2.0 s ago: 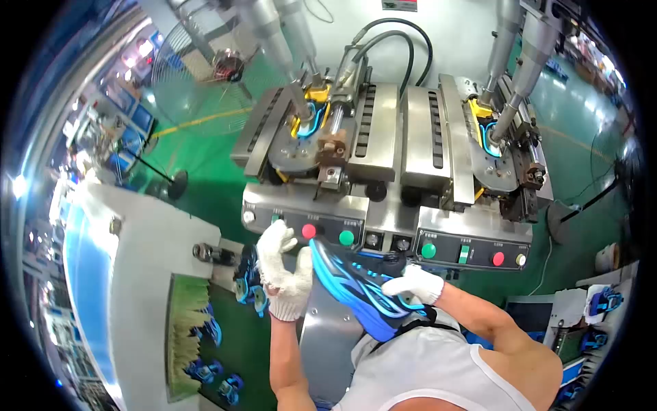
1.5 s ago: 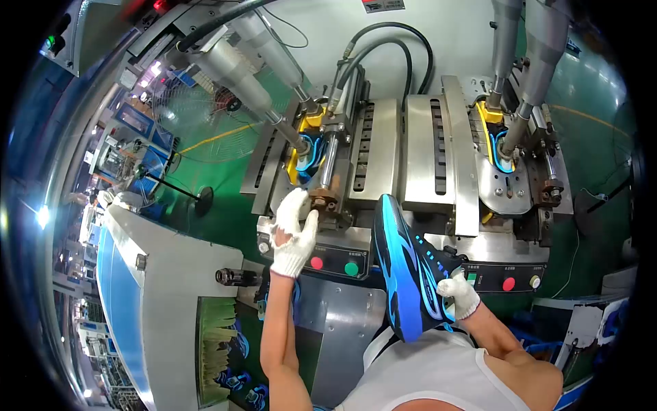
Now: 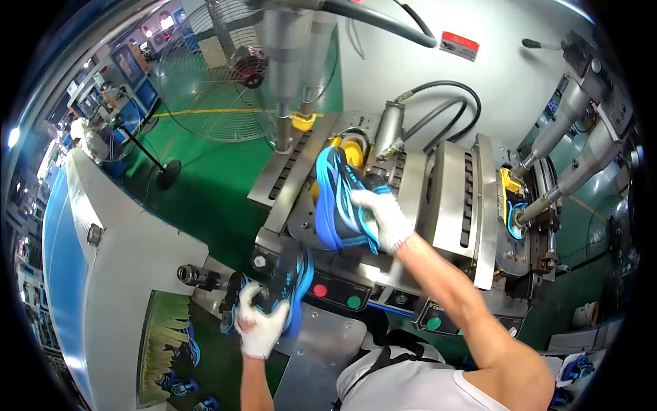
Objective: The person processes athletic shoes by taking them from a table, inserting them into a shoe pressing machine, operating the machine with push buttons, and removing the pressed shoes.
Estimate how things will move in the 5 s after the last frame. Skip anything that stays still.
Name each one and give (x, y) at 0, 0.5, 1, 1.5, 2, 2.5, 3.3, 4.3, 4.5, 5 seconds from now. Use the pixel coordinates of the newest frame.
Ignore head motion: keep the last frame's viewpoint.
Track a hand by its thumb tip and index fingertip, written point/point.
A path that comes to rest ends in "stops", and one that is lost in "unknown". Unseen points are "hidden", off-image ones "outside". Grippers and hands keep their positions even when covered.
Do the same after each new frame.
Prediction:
black and blue sneaker: (349, 200) (340, 178) (306, 179) stops
black and blue sneaker: (288, 288) (294, 343) (293, 350) (284, 354) stops
black and blue sneaker: (232, 300) (232, 300) (232, 300) (232, 300) (232, 302) (281, 362) outside hidden hidden hidden
black and blue sneaker: (249, 318) (249, 318) (249, 318) (249, 318) (254, 317) (316, 380) hidden hidden hidden hidden
left hand: (286, 307)/(259, 288) (308, 358)/(289, 351) (305, 361)/(289, 355) (232, 349)/(216, 342) (239, 315)/(223, 306) (277, 381)/(260, 373) outside/(536, 405) (211, 395)/(208, 396) (212, 406)/outside (186, 404)/(187, 406)
right hand: (355, 201)/(354, 192) (332, 179)/(337, 174) (307, 264)/(314, 228) (268, 342)/(280, 315) (251, 327)/(262, 326) (326, 393)/(328, 384) unknown

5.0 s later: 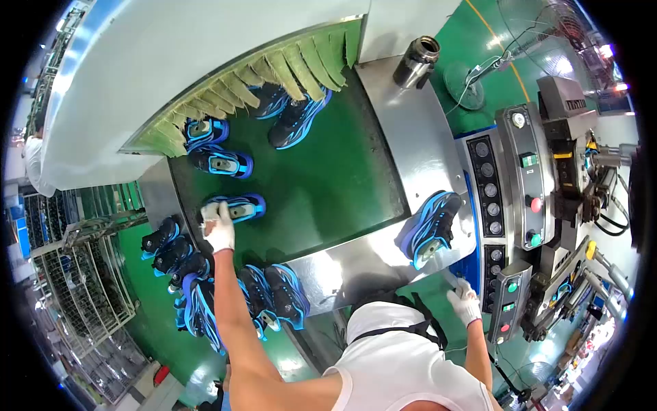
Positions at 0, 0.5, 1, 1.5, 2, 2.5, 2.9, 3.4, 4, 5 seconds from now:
black and blue sneaker: (431, 228) (431, 228) (431, 228) (431, 228) (431, 228) (431, 228) (448, 229) (442, 211) stops
black and blue sneaker: (565, 297) (565, 297) (565, 297) (566, 288) (530, 298) (459, 240) (471, 244) (462, 228) (456, 244) (451, 237)
black and blue sneaker: (234, 209) (504, 254) (519, 354) (521, 360) (574, 293) (570, 286) (573, 294) stops
left hand: (226, 206)/(221, 208) (505, 295)/(506, 291) (568, 311)/(573, 293) (570, 290)/(569, 284) (527, 312)/(533, 286) (451, 261)/(444, 240) (458, 264)/(457, 242) (438, 241)/(433, 219) (452, 248)/(451, 233) (455, 250)/(450, 232)
right hand: (449, 295)/(458, 283) (483, 298)/(498, 282) (511, 367)/(513, 357) (510, 369)/(503, 375) (574, 292)/(570, 293) (566, 281)/(566, 285) (497, 276)/(520, 261) (444, 241)/(461, 233) (460, 265)/(466, 254) (383, 322)/(372, 323)

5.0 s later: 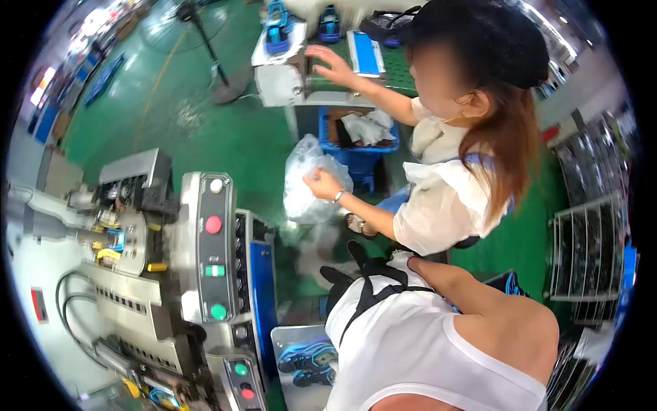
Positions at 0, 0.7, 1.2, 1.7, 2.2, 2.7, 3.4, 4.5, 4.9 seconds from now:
black and blue sneaker: (313, 377) (320, 371) (317, 373) (306, 368) (322, 367) (342, 319) (373, 69) (381, 37) (381, 37)
black and blue sneaker: (308, 357) (308, 357) (308, 357) (295, 361) (319, 359) (358, 291) (453, 55) hidden hidden
left hand: (300, 337)/(303, 351) (328, 361)/(336, 379) (326, 360)/(330, 377) (321, 357)/(320, 372) (338, 364)/(335, 375) (360, 331)/(355, 339) (381, 89)/(352, 91) (369, 408)/outside (411, 404)/(425, 404)
right hand: (384, 267)/(390, 258) (396, 261)/(399, 257) (377, 241)/(377, 230) (328, 360)/(310, 351) (332, 355)/(330, 339) (375, 292)/(386, 273) (441, 93)/(442, 97) (334, 255)/(313, 245) (352, 271)/(339, 258)

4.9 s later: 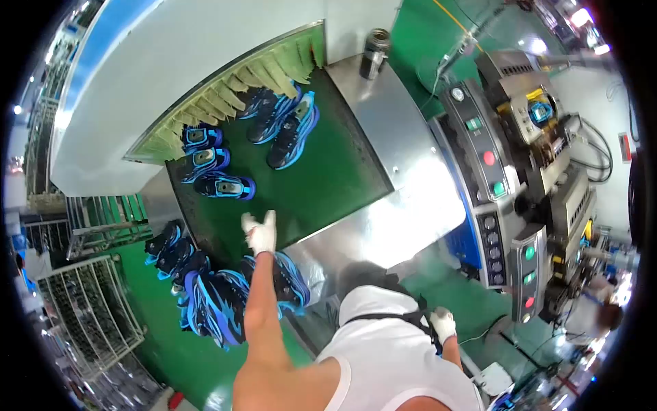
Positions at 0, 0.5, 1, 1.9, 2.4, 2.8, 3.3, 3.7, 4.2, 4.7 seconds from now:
black and blue sneaker: (540, 110) (540, 110) (540, 110) (535, 104) (545, 101) (401, 182) (351, 227) (352, 231) stops
black and blue sneaker: (226, 187) (236, 192) (450, 203) (560, 251) (577, 160) (533, 106) (533, 107) (547, 105) stops
black and blue sneaker: (204, 162) (204, 162) (204, 162) (204, 162) (204, 162) (204, 162) (204, 162) (204, 162) (203, 173) (259, 202)
left hand: (271, 211)/(246, 211) (222, 184)/(218, 185) (464, 235)/(466, 229) (548, 116)/(543, 93) (556, 115)/(553, 89) (415, 201)/(396, 184) (371, 234)/(348, 232) (369, 253)/(342, 234) (193, 165)/(177, 168) (243, 208)/(235, 204)
right hand: (431, 314)/(438, 311) (424, 256)/(432, 246) (437, 243)/(447, 223) (563, 274)/(560, 261) (577, 172)/(575, 168) (533, 103)/(536, 104) (532, 92)/(530, 92) (492, 184)/(509, 158) (472, 231)/(491, 212) (420, 252)/(429, 227)

